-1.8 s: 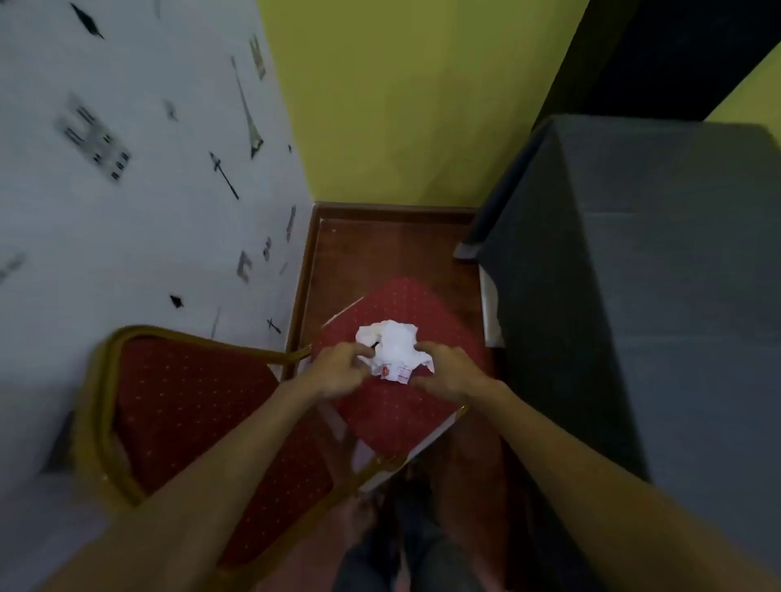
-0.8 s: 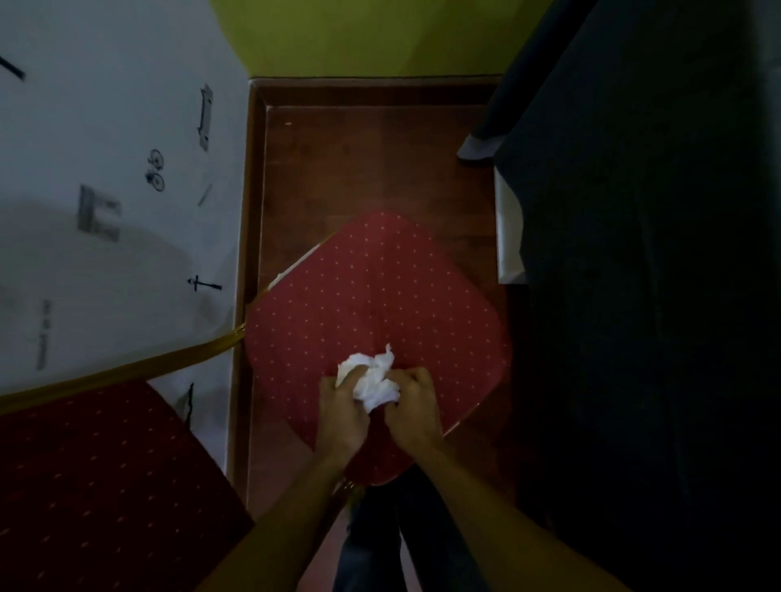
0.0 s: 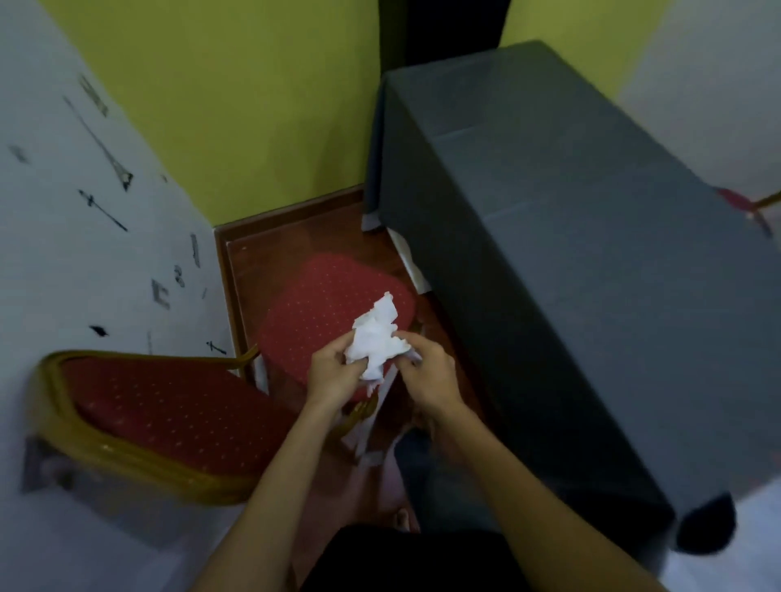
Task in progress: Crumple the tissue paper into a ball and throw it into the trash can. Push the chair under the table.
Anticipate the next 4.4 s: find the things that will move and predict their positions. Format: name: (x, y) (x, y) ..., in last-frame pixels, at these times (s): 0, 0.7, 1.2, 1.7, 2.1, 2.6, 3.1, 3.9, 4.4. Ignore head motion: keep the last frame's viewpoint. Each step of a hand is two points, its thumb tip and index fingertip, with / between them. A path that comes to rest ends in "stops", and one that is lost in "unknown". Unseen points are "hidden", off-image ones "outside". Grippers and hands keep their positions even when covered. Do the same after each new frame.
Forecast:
white tissue paper: (377, 338) (649, 391) outside (701, 515) (667, 493) (668, 497) (668, 497) (668, 497) hidden
left hand: (376, 364)/(372, 332) (672, 427)/(663, 392) outside (725, 515)/(726, 507) (684, 489)/(674, 477) outside (768, 447)/(779, 433) (292, 467)/(306, 438) (116, 506)/(132, 464)
right hand: (400, 353)/(391, 335) (705, 416)/(695, 398) outside (737, 534)/(728, 525) (688, 509)/(695, 516) outside/(777, 533) outside (396, 471)/(387, 434) (207, 524)/(214, 469)

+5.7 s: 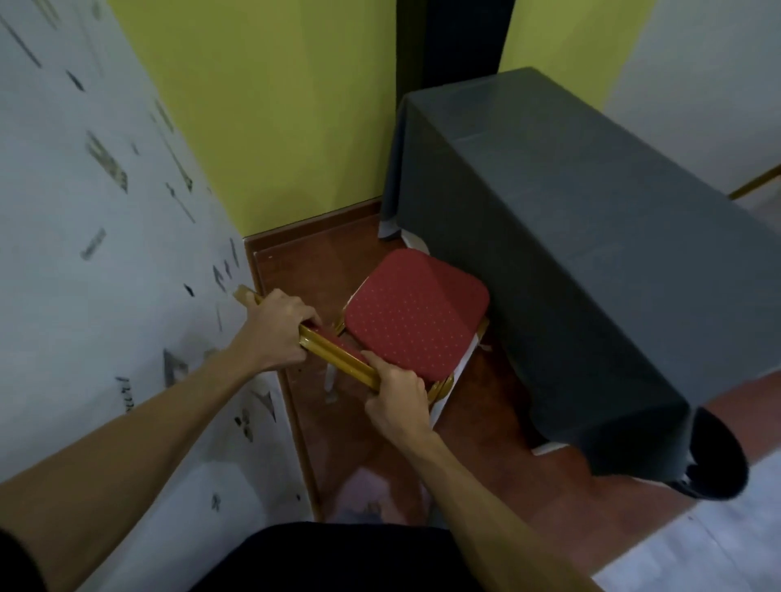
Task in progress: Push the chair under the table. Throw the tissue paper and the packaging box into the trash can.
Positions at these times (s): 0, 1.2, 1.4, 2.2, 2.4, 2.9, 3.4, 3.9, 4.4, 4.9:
red chair with gold frame: (384, 336) (463, 275) (469, 260) (460, 231) (462, 231) (467, 233) (455, 219) stops
left hand: (303, 348)/(314, 331) (419, 235)/(429, 227) (423, 216)/(435, 208) (468, 186)/(478, 181) (471, 187)/(479, 180) (474, 191)/(480, 183) (537, 239)/(555, 218) (708, 329)/(721, 323) outside outside
right hand: (367, 390)/(364, 345) (460, 283)/(453, 253) (464, 268)/(460, 234) (496, 246)/(496, 213) (496, 243)/(497, 211) (498, 239)/(501, 208) (549, 268)/(556, 254) (777, 379)/(774, 365) outside outside

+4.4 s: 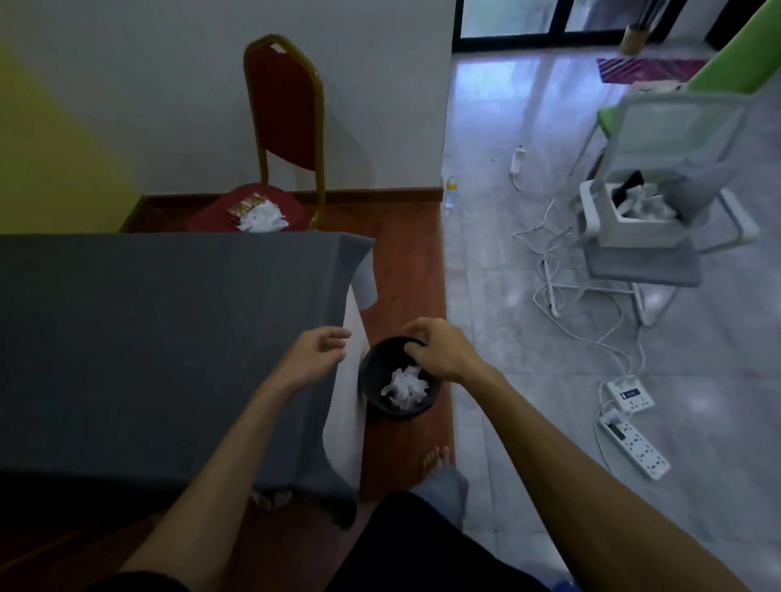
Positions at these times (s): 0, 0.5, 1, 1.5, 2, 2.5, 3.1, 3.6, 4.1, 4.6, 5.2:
white tissue paper: (262, 219) (262, 219) (262, 219) (262, 219) (262, 219) (262, 219) (262, 219) (264, 222) (267, 234) (262, 232) (259, 203)
brown Collon snack box: (248, 205) (248, 205) (248, 205) (248, 205) (248, 205) (248, 205) (248, 205) (244, 210) (254, 204) (255, 217) (219, 189)
left hand: (341, 355)/(351, 336) (442, 244)/(442, 237) (462, 221)/(450, 216) (413, 178)/(402, 177) (345, 159)/(335, 160) (297, 133)/(289, 138) (262, 187)/(263, 193) (272, 211)/(239, 225) (261, 225)/(258, 230) (259, 210)/(251, 209) (216, 154)/(213, 173)
right hand: (412, 346)/(406, 330) (483, 244)/(478, 236) (491, 203)/(483, 199) (434, 156)/(424, 154) (356, 149)/(346, 153) (302, 130)/(294, 139) (257, 162)/(255, 171) (252, 203)/(242, 199) (256, 197)/(256, 204) (254, 202)/(257, 213) (224, 157)/(207, 164)

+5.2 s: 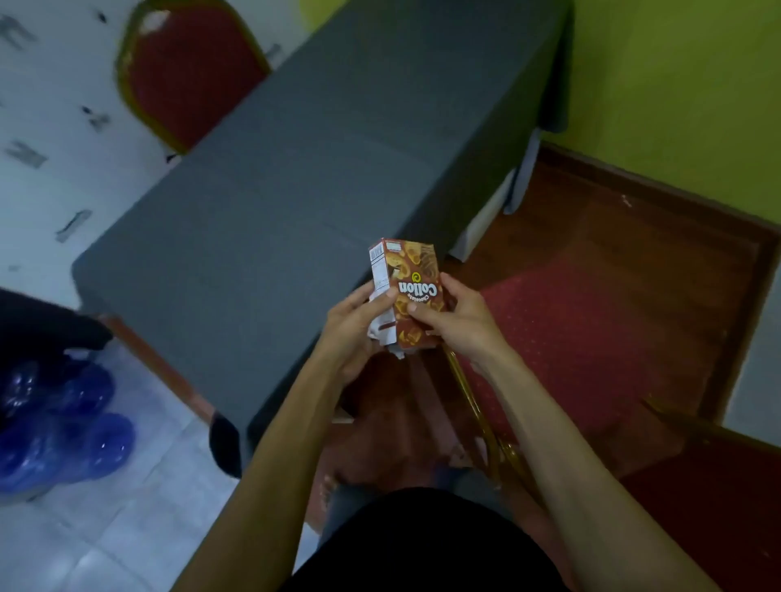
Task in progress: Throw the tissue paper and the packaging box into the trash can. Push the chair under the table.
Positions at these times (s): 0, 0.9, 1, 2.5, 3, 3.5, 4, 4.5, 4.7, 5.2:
white tissue paper: (393, 349) (106, 442) (122, 444) (252, 441) stops
brown Collon snack box: (408, 293) (103, 406) (118, 412) (275, 431) stops
red chair with gold frame: (598, 385) (598, 385) (598, 385) (598, 385) (598, 385) (598, 385) (598, 385) (598, 385) (598, 385) (577, 398)
left hand: (398, 295)/(397, 286) (63, 463)/(75, 437) (83, 461)/(93, 451) (173, 456)/(184, 441) (87, 427)/(108, 400) (206, 370)/(229, 344) (370, 422)/(389, 394) outside/(760, 555) outside outside
right hand: (406, 309)/(417, 281) (26, 462)/(56, 425) (34, 464)/(67, 423) (192, 422)/(213, 417) (125, 404)/(151, 373) (248, 363)/(278, 331) (455, 447)/(476, 406) outside outside outside

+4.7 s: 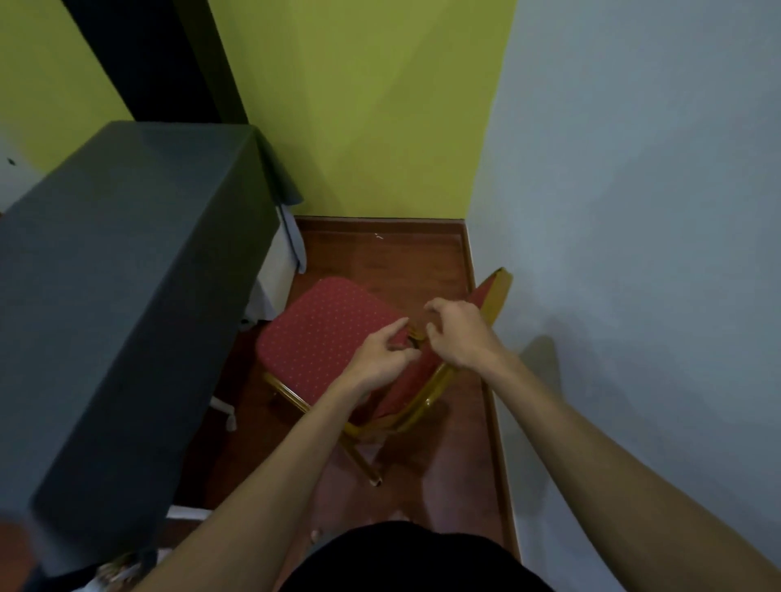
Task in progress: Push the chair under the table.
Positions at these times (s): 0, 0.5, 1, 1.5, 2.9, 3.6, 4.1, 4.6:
red chair with gold frame: (360, 360) (370, 361) (357, 356) (328, 337) (301, 336) (263, 329) (256, 323) (254, 320)
left hand: (421, 354)/(411, 319) (469, 370)/(438, 345) (428, 361)/(410, 324) (393, 302)/(376, 273) (377, 285)/(364, 246) (293, 285)/(288, 244) (256, 284)/(252, 245) (253, 277)/(250, 238)
right hand: (431, 323)/(428, 308) (464, 325)/(512, 287) (439, 294)/(468, 270) (393, 241)/(414, 220) (375, 219)/(391, 204) (291, 218)/(306, 202) (257, 216)/(275, 202) (253, 210)/(272, 196)

